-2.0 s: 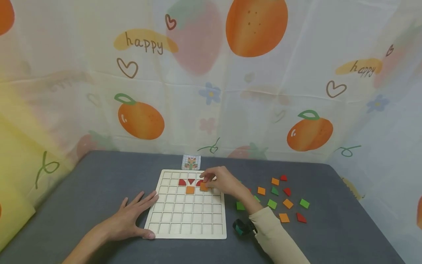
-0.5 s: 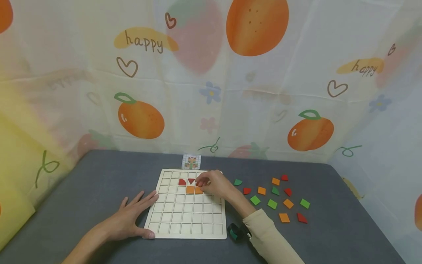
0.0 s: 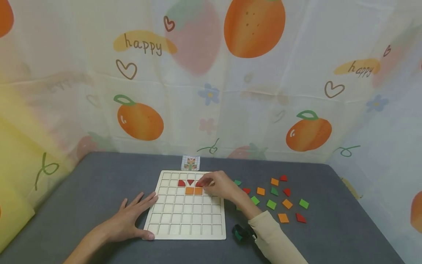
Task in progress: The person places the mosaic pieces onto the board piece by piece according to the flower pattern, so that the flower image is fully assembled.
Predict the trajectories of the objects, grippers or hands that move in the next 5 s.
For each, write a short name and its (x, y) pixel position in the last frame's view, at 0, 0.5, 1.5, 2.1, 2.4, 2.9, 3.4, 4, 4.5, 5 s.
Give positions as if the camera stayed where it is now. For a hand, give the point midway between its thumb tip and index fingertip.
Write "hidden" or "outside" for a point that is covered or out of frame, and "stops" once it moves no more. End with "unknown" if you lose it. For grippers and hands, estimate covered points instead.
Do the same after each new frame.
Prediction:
orange square tile: (274, 182) (274, 182) (274, 182) (273, 182) (269, 180) (249, 179) (231, 180) (212, 182) (193, 184) (181, 187)
right hand: (198, 186) (223, 179) (269, 179) (268, 178) (264, 175) (244, 174) (226, 175) (206, 177) (188, 179) (177, 183)

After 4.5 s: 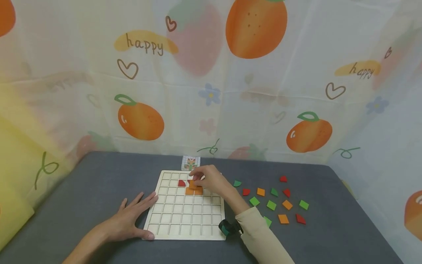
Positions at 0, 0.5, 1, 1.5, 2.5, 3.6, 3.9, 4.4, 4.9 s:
orange square tile: (193, 185) (181, 188) stops
orange square tile: (260, 192) (260, 192) (260, 192) (260, 192) (260, 192) (260, 192) (261, 192) (260, 191) (247, 188)
right hand: (188, 180) (177, 184) (176, 185) (176, 187) (209, 181) (253, 189) (254, 189) (253, 186) (240, 183)

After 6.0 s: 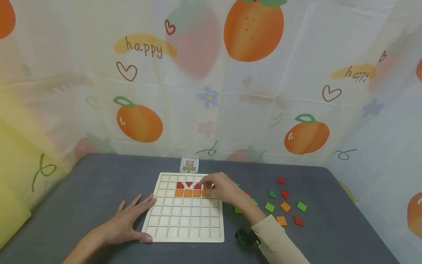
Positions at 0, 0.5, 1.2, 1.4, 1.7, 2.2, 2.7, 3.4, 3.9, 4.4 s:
orange square tile: (206, 192) (193, 196) (187, 200) stops
right hand: (198, 188) (186, 192) (179, 195) (179, 195) (180, 197) (180, 197) (186, 192) (222, 180) (229, 184) (229, 182)

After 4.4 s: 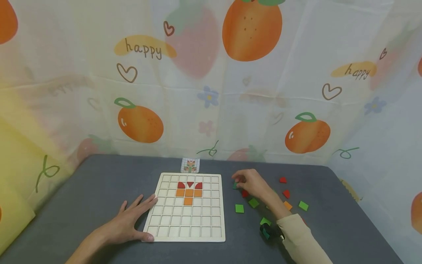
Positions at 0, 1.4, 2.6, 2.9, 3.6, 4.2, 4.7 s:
dark green quarter-circle tile: (236, 186) (212, 194) (197, 201) stops
right hand: (230, 182) (205, 189) (190, 196) (190, 196) (207, 189) (240, 186) (261, 191)

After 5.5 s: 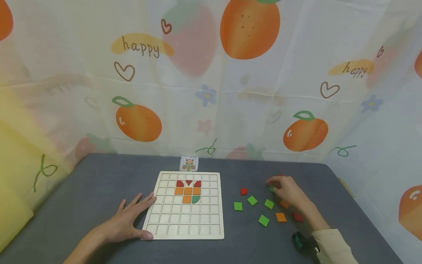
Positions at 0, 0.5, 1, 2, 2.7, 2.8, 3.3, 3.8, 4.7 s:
dark green quarter-circle tile: (272, 189) (269, 186) (256, 180) (229, 177) (205, 186) (200, 188) (186, 192) (178, 198) (178, 198)
right hand: (265, 186) (261, 184) (250, 179) (222, 178) (198, 183) (194, 185) (180, 189) (172, 194) (172, 193)

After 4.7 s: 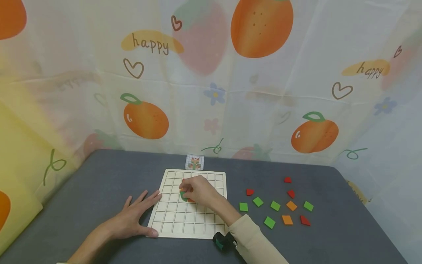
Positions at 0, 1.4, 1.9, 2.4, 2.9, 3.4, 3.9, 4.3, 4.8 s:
light green square tile: (258, 202) (258, 202) (258, 202) (258, 202) (259, 203) (261, 204) (263, 205) (257, 203) (237, 198)
right hand: (178, 192) (212, 187) (241, 190) (253, 198) (253, 199) (253, 201) (254, 202) (249, 197) (229, 193)

